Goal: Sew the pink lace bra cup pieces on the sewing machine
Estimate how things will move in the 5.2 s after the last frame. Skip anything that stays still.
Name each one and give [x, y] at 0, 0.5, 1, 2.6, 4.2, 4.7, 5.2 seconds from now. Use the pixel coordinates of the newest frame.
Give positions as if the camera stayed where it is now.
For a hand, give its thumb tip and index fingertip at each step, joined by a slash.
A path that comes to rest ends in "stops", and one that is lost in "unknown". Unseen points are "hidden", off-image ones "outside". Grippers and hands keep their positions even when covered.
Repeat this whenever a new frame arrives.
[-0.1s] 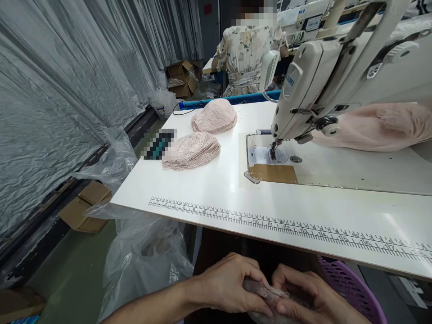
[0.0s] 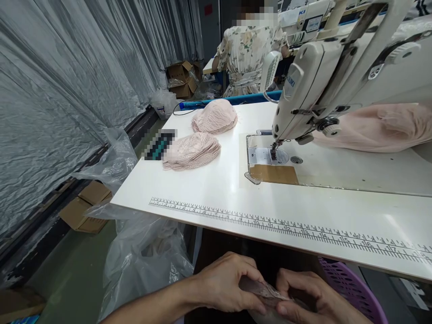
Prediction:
pink lace bra cup with mesh lining: [267, 302] [269, 302] [272, 304] [261, 304] [270, 303] [270, 304] [263, 313]
left hand: outside/[270, 302] [263, 309]/[259, 308] [276, 317]/[274, 310] [270, 317]/[261, 302] [241, 316]/[256, 302] outside/[258, 306] outside/[260, 319]
right hand: [269, 298]/[288, 310] [270, 294]/[285, 296] [267, 294]/[284, 303] [261, 294]/[285, 314] unknown

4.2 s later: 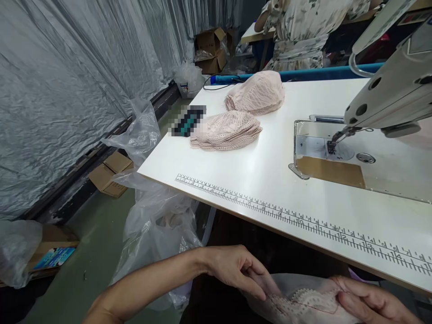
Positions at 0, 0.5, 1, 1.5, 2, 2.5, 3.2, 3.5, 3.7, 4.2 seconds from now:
pink lace bra cup with mesh lining: [304, 303] [304, 304] [298, 312] [293, 312] [283, 308] [286, 308] [291, 305] [289, 303] [290, 306] [290, 310]
left hand: [269, 307]/[284, 296] outside/[282, 300] outside/[290, 315] outside/[290, 314] [263, 303]/[268, 306] [264, 308]/[277, 311] outside/[284, 308] [297, 319]/[276, 304] outside/[279, 308] outside/[287, 312]

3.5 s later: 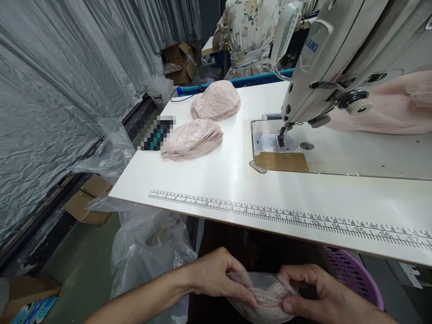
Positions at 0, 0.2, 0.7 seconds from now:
left hand: [268, 312]/[255, 302] outside/[259, 305] [270, 323]/[265, 307]
right hand: [278, 305]/[293, 309] [271, 298]/[285, 303] [275, 310]/[282, 316]

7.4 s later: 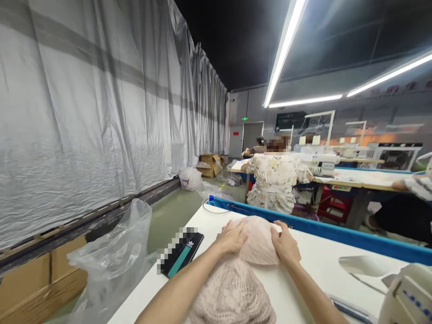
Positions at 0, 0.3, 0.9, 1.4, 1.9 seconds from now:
pink lace bra cup piece: [231, 293] [231, 293] [224, 305] [217, 302] [216, 302]
right hand: [269, 223]/[272, 222] [269, 231]/[272, 229] [265, 302]/[259, 295] [248, 294]/[251, 292] [249, 296]/[243, 276]

